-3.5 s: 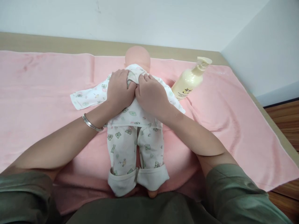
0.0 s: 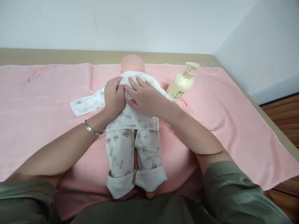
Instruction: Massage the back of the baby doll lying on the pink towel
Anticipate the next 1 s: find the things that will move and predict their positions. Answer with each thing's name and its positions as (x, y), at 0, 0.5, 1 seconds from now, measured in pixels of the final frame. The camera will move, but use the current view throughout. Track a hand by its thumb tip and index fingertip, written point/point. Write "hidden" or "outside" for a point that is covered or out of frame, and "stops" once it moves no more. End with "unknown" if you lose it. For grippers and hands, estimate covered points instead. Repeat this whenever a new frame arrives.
baby doll in white patterned pajamas: (134, 121) (136, 122) (139, 125)
left hand: (122, 85)/(128, 84) (120, 84)/(125, 80) (156, 56)/(158, 48)
right hand: (130, 99)/(122, 86) (183, 53)/(181, 14) (182, 45)/(178, 56)

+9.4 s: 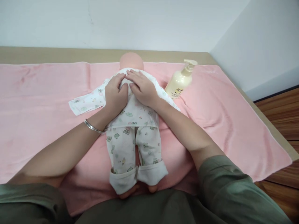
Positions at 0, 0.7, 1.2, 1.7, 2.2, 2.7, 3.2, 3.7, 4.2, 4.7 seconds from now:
left hand: (124, 85)/(128, 75) (113, 74)/(120, 76) (116, 75)/(121, 76) (118, 75)/(123, 76) (123, 78)/(124, 75) (123, 76)/(124, 74) (126, 79)/(125, 75) (126, 83)/(129, 80) (125, 83)/(127, 79) (124, 85)/(126, 77)
right hand: (130, 83)/(122, 76) (123, 95)/(113, 87) (123, 97)/(118, 84) (125, 91)/(122, 80) (127, 84)/(124, 74) (124, 97)/(117, 84) (126, 79)/(129, 72) (133, 82)/(136, 79) (131, 83)/(134, 82) (129, 83)/(134, 81)

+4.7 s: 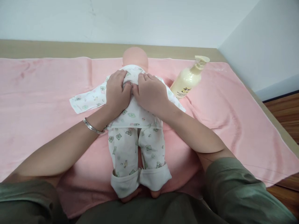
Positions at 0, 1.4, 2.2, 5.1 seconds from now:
right hand: (132, 81)/(138, 78) (132, 83)/(137, 75) (131, 82)/(135, 69) (135, 85)/(136, 75)

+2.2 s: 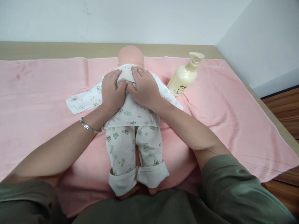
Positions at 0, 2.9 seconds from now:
right hand: (127, 81)/(131, 67) (131, 84)/(132, 73)

